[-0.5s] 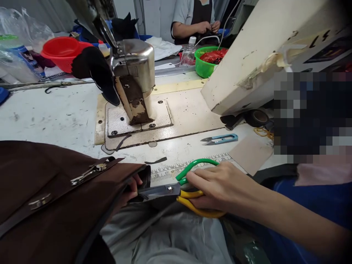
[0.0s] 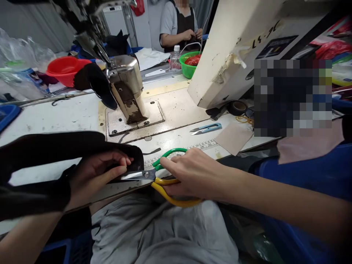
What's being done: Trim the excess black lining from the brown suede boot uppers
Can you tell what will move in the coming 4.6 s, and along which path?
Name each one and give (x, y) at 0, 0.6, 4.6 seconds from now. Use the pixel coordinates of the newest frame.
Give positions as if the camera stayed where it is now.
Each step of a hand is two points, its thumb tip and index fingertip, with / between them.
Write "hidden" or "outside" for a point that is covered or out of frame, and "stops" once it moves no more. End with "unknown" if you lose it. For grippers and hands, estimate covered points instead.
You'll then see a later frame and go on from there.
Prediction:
scissors with green and yellow handles: (157, 176) (130, 171) hidden
brown suede boot upper with buckle strap: (52, 169) outside (127, 190)
left hand: (129, 166)/(126, 167) (106, 156)/(105, 159) (126, 174)/(136, 162)
right hand: (164, 183)/(170, 170) (136, 180)/(148, 165) unknown

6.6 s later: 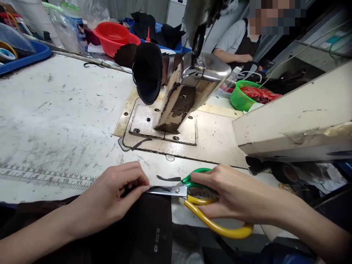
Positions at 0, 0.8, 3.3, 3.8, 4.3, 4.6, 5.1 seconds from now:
scissors with green and yellow handles: (186, 192) (179, 193) hidden hidden (198, 218) (191, 241) (174, 236)
brown suede boot upper with buckle strap: (110, 235) outside hidden hidden hidden hidden hidden
brown suede boot upper with buckle strap: hidden hidden hidden hidden (52, 127) (56, 160) (128, 167)
left hand: (147, 186)/(146, 195) (148, 179)/(144, 181) unknown
right hand: (196, 205)/(213, 197) (182, 206)/(197, 200) unknown

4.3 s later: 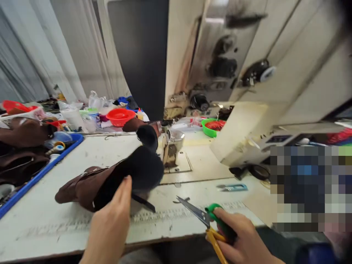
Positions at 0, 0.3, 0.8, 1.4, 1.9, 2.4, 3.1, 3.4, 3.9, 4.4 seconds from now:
scissors with green and yellow handles: (209, 222) (213, 246) (201, 249) (208, 263) (204, 251) (191, 232) (181, 222) (168, 220) (190, 216) (182, 209)
brown suede boot upper with buckle strap: (110, 183) (117, 202) (153, 200) (150, 193) (153, 189) (160, 190) (169, 190) (162, 191) (151, 187) (150, 184)
left hand: (116, 208)/(132, 181) (130, 236)/(147, 219) (152, 224)/(168, 221) (166, 217)/(167, 219) (169, 207)/(165, 212) (166, 201)/(164, 204) (171, 198)/(163, 194) (160, 201)/(159, 198) (145, 209)/(153, 197) (147, 208)/(148, 204)
right hand: (209, 235)/(209, 226) outside/(225, 258) outside outside outside (197, 250)/(209, 247) (182, 234)/(194, 231) (173, 228)/(176, 225) (201, 223)/(207, 218) (191, 216)/(193, 203)

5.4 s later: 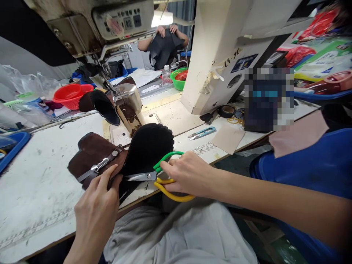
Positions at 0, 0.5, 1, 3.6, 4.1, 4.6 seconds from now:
scissors with green and yellow handles: (156, 177) (149, 183) (142, 184) (195, 168) (186, 165) (174, 169)
brown suede boot upper with buckle strap: (121, 158) (120, 157) (117, 154) (102, 177) hidden hidden
left hand: (116, 181)/(119, 176) (115, 176)/(116, 170) (108, 172)/(109, 171) (153, 168)/(151, 172) unknown
right hand: (164, 183)/(170, 173) (155, 190)/(163, 185) (146, 193)/(154, 187) (200, 172)/(211, 166) (194, 167)/(200, 160) (182, 175)/(187, 164)

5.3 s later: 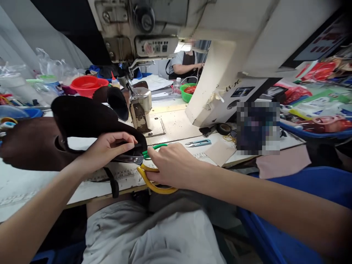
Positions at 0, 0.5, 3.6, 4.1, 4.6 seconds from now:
scissors with green and yellow handles: (143, 162) (140, 159) (192, 150) (195, 170) (193, 165)
brown suede boot upper with buckle strap: (69, 136) (64, 135) (154, 180) (150, 182) (151, 181)
left hand: (138, 144)/(135, 145) (129, 140)/(126, 142) (154, 171)/(158, 163) (150, 170)/(157, 168) (153, 165)/(155, 166)
right hand: (146, 169)/(155, 161) (148, 164)/(152, 156) (194, 157)/(200, 157) (199, 175)/(207, 169) (198, 173)/(209, 161)

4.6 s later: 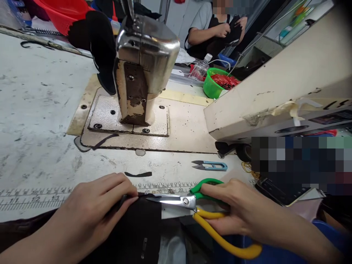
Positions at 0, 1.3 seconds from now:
scissors with green and yellow handles: (195, 204) (178, 206)
brown suede boot upper with buckle strap: (118, 236) outside
left hand: (132, 194)/(136, 197) (136, 189)/(130, 191)
right hand: (200, 223)/(225, 211) (185, 221)/(204, 217)

